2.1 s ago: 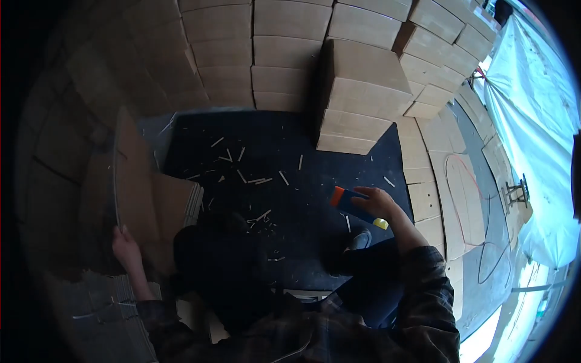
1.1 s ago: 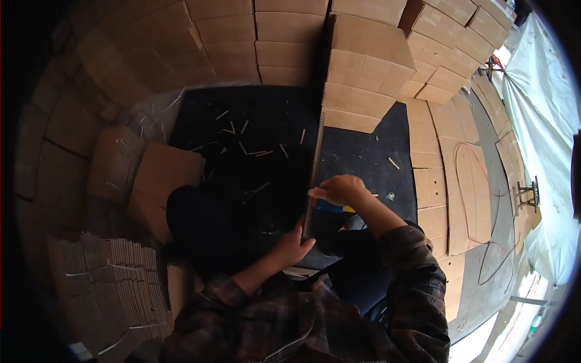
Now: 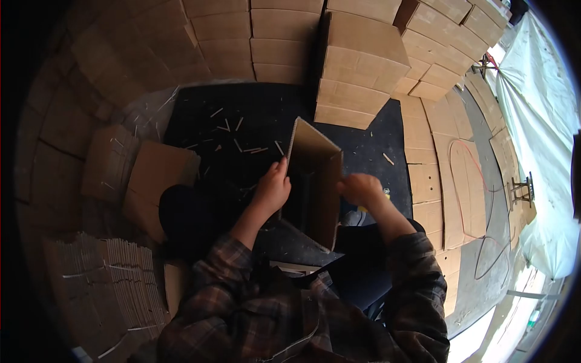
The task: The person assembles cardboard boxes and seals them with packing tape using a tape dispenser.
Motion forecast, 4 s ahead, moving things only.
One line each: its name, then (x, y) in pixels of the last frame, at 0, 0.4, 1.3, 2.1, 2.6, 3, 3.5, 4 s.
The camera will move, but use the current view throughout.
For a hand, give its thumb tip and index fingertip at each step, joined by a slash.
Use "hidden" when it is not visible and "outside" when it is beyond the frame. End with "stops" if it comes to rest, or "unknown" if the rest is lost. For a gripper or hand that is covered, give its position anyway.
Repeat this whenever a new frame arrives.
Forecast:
brown cardboard box: (312, 184) (294, 183) (287, 180) (287, 182) (287, 182) (280, 180) (283, 182) (288, 185)
blue and orange tape dispenser: (374, 201) (356, 184) (351, 193) (348, 188) (346, 187) (349, 184) (345, 188) (344, 188)
left hand: (288, 178)/(286, 157) (269, 194)/(263, 174) (291, 200)/(280, 206) (292, 168)/(294, 157) (313, 153)/(310, 151) (300, 150)/(305, 157) (266, 162)/(262, 157) (290, 182)/(281, 162)
right hand: (338, 185)/(343, 189) (323, 164)/(329, 172) (317, 167)/(323, 176) (316, 167)/(322, 175) (311, 169)/(319, 179) (311, 170)/(324, 174) (306, 175)/(319, 173) (305, 177)/(316, 172)

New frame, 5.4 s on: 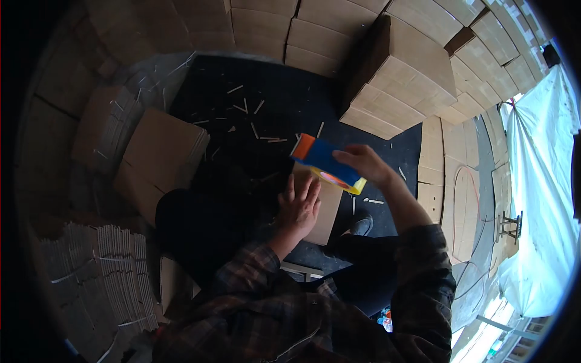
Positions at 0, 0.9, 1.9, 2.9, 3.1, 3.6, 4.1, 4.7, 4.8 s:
brown cardboard box: (313, 201) (312, 198) (312, 198) (314, 199) (312, 196) (318, 196) (320, 195) (323, 192) (325, 192)
blue and orange tape dispenser: (329, 164) (324, 162) (331, 164) (332, 167) (333, 167) (335, 168) (341, 171) (399, 187) (401, 192)
left hand: (317, 204)/(317, 182) (284, 141)/(299, 148) (298, 148)/(300, 151) (291, 160)/(286, 158) (293, 159)/(293, 154) (326, 207)/(321, 182) (341, 217)/(322, 181) stops
right hand: (335, 151)/(344, 150) (324, 147)/(335, 153) (334, 149)/(342, 158) (327, 150)/(341, 160) (326, 151)/(339, 160) (326, 153)/(340, 158) (326, 157)/(341, 157) (402, 187)/(402, 180) (404, 190)/(403, 186)

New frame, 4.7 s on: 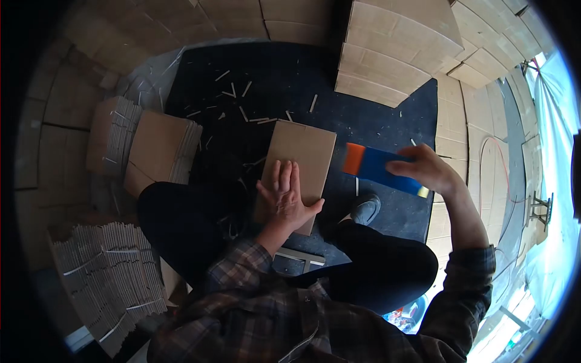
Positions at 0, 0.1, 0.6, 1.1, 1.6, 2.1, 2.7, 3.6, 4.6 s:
brown cardboard box: (296, 177) (298, 176) (296, 175) (293, 178) (283, 181) (283, 181) (283, 181) (291, 179) (293, 185)
blue and orange tape dispenser: (383, 169) (392, 173) (362, 163) (356, 173) (346, 223) (325, 227) (301, 225) (304, 219) (371, 233)
left hand: (318, 203)/(294, 163) (318, 203)/(295, 163) (318, 203)/(295, 163) (318, 202)/(293, 163) (287, 199)/(308, 199) (289, 194)/(299, 199) (241, 181)/(245, 183) (257, 188)/(262, 193) (283, 220)/(271, 176)
right hand: (382, 169)/(392, 158) (393, 171)/(398, 165) (359, 156)/(369, 153) (349, 168)/(367, 165) (355, 231)/(366, 211) (329, 231)/(341, 216) (293, 221)/(315, 218) (295, 212)/(318, 213) (373, 232)/(382, 224)

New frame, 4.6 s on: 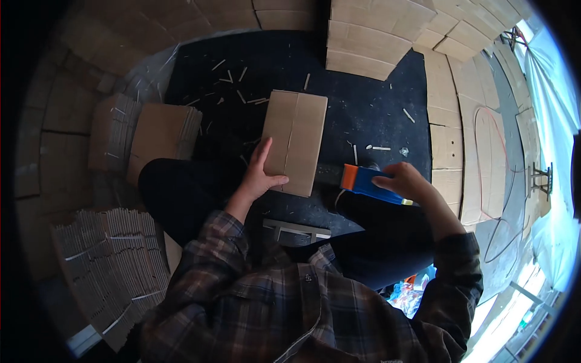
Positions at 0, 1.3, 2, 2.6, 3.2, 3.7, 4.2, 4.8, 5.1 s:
brown cardboard box: (293, 142) (292, 137) (289, 143) (304, 127) (300, 129) stops
blue and orange tape dispenser: (373, 184) (353, 136) (354, 97) (376, 160) (346, 134) (321, 133) (305, 122) (288, 119) (286, 117)
left hand: (286, 182)/(272, 138) (261, 104)/(270, 101) (255, 169)/(269, 178) (262, 113)/(257, 107) (285, 112)/(314, 120) (285, 117)/(288, 122) (229, 112)/(234, 114) (236, 117)/(241, 119) (265, 125)/(266, 127)
right hand: (374, 181)/(382, 177) (328, 133)/(331, 110) (339, 108)/(323, 93) (367, 160)/(376, 151) (358, 126)/(365, 130) (321, 122)/(336, 128) (294, 108)/(316, 114) (277, 108)/(302, 111) (276, 107)/(300, 110)

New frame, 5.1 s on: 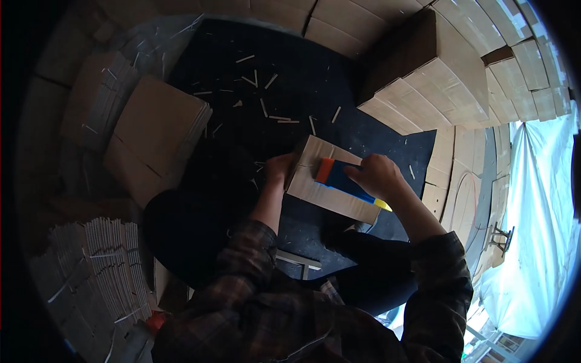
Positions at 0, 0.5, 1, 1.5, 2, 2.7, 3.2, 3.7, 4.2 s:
brown cardboard box: (334, 180) (339, 182) (360, 194) (374, 195) (375, 193) (405, 198) (401, 194) (395, 192) (357, 185)
blue and orange tape dispenser: (350, 181) (352, 185) (368, 192) (408, 213) (408, 212) (422, 220) (404, 214) (396, 205) (390, 205)
left hand: (292, 155)/(289, 155) (284, 155)/(295, 159) (325, 201)/(323, 159) (325, 199)/(324, 160) (381, 227)/(390, 189) (383, 215)/(410, 189) (382, 213)/(403, 185) (384, 213)/(405, 185) (395, 215)/(407, 185)
right hand: (346, 170)/(363, 176) (347, 171)/(363, 177) (362, 190)/(376, 186) (412, 211)/(414, 208) (411, 210)/(411, 207) (428, 218)/(423, 215) (407, 212)/(407, 211) (396, 196)/(398, 194) (371, 201)/(371, 199)

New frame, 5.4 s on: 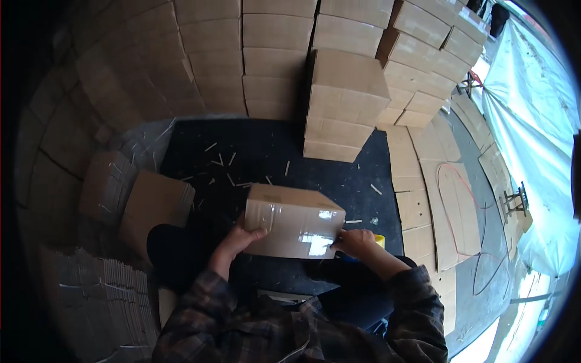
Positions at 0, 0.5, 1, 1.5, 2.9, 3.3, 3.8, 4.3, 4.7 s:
brown cardboard box: (293, 222) (345, 110) (356, 64) (360, 62) (360, 56) stops
blue and orange tape dispenser: (363, 248) (424, 173) (419, 101) (437, 97) (365, 203) (338, 212) (328, 207) (315, 204) (316, 208)
left hand: (266, 230)/(255, 211) (310, 143)/(292, 107) (332, 72)/(322, 52) (336, 67)/(324, 47) (279, 144)/(280, 129) (156, 233)/(147, 228) (171, 232)/(157, 214) (181, 194)/(183, 186) (165, 190)/(166, 184)
right hand: (332, 247)/(340, 236) (401, 152)/(413, 155) (400, 80)/(406, 82) (409, 80)/(412, 80) (366, 191)/(368, 185) (341, 199)/(344, 195) (327, 195)/(331, 192) (316, 195)/(322, 191) (317, 203)/(318, 192)

